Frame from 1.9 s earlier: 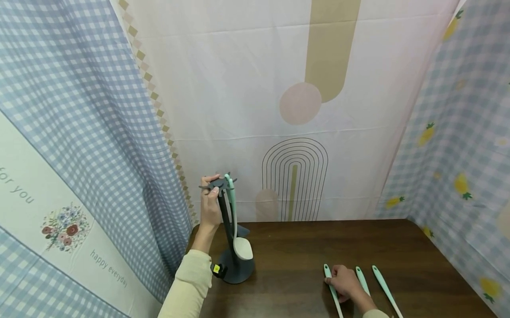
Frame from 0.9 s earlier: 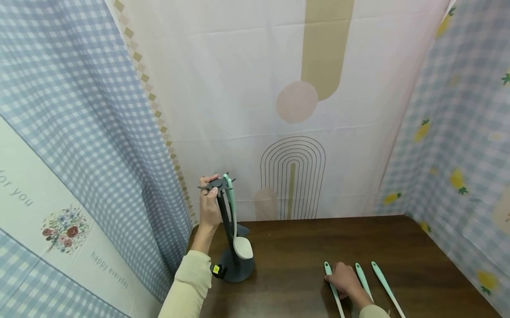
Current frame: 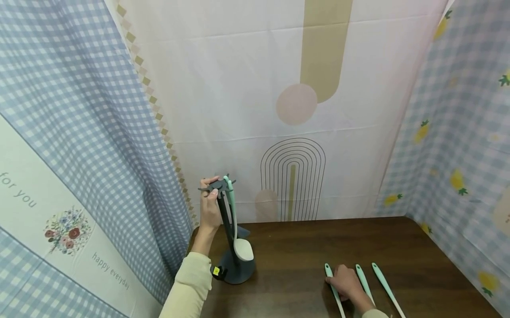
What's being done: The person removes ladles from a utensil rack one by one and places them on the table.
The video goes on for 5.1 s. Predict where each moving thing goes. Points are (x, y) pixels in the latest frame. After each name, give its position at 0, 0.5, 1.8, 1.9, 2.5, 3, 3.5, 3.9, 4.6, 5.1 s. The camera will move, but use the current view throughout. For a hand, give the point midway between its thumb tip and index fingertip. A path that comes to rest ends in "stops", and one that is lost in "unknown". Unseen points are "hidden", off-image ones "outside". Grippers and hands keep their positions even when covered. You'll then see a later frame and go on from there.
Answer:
left hand: (219, 184) (219, 183) (219, 183) (220, 183) (220, 183) (219, 184) (220, 181) (212, 174) (218, 184) (218, 180)
right hand: (333, 280) (333, 276) (319, 244) (318, 241) (310, 230) (286, 221) (262, 219) (251, 216) (238, 196) (231, 197)

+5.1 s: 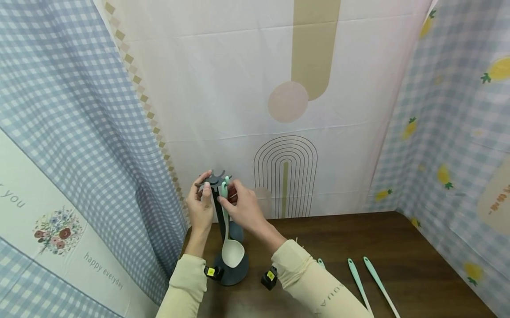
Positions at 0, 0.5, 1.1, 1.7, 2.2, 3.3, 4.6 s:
white ladle with mint handle: (227, 227) (232, 230) (243, 230) (243, 230) (242, 231) (243, 231) (252, 231)
right hand: (224, 195) (225, 198) (229, 199) (229, 199) (229, 199) (230, 199) (241, 192)

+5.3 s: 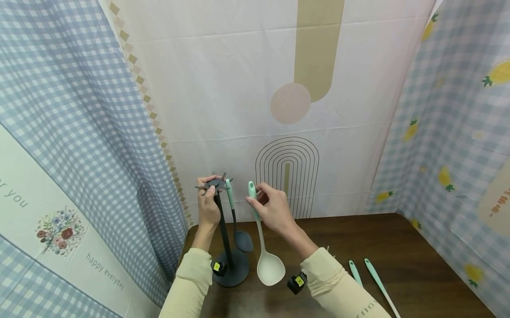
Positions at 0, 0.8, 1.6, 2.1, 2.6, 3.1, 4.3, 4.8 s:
white ladle with mint handle: (261, 236) (267, 242) (272, 249) (276, 252) (279, 257) (285, 262) (296, 273) (300, 281)
right hand: (251, 196) (256, 200) (262, 206) (267, 208) (272, 213) (277, 217) (287, 227) (291, 234)

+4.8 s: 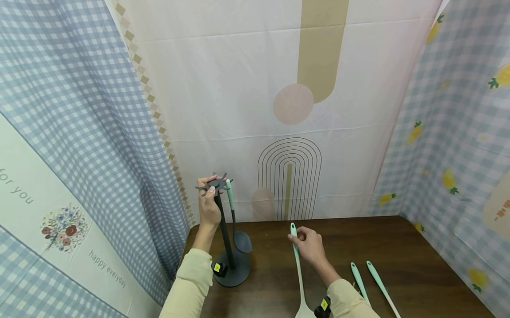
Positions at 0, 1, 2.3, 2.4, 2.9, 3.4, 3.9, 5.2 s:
white ladle with mint handle: (301, 282) (304, 290) (305, 296) (305, 297) (304, 297) (304, 297) (304, 298) (306, 301)
right hand: (292, 235) (296, 248) (299, 264) stops

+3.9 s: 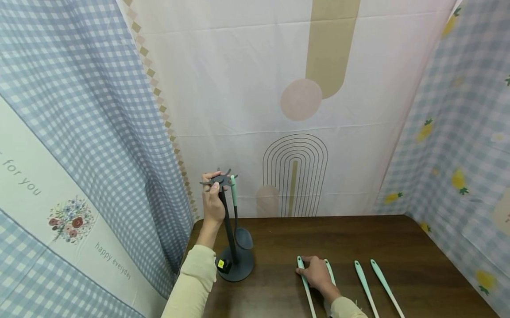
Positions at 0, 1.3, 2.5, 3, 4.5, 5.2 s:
right hand: (302, 264) (304, 261) (286, 231) (270, 223) (246, 191) (242, 186)

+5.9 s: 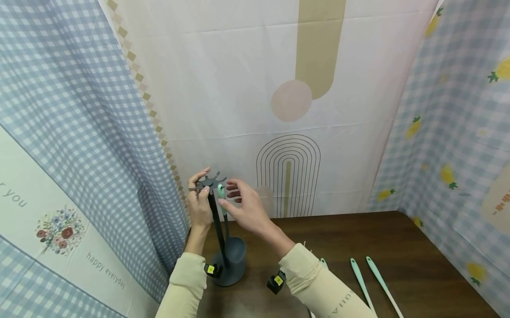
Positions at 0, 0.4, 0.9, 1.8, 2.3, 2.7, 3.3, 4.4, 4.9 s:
dark gray ladle with mint handle: (227, 227) (228, 227) (227, 227) (228, 230) (229, 231) (235, 233) (242, 235) (244, 234) (246, 234)

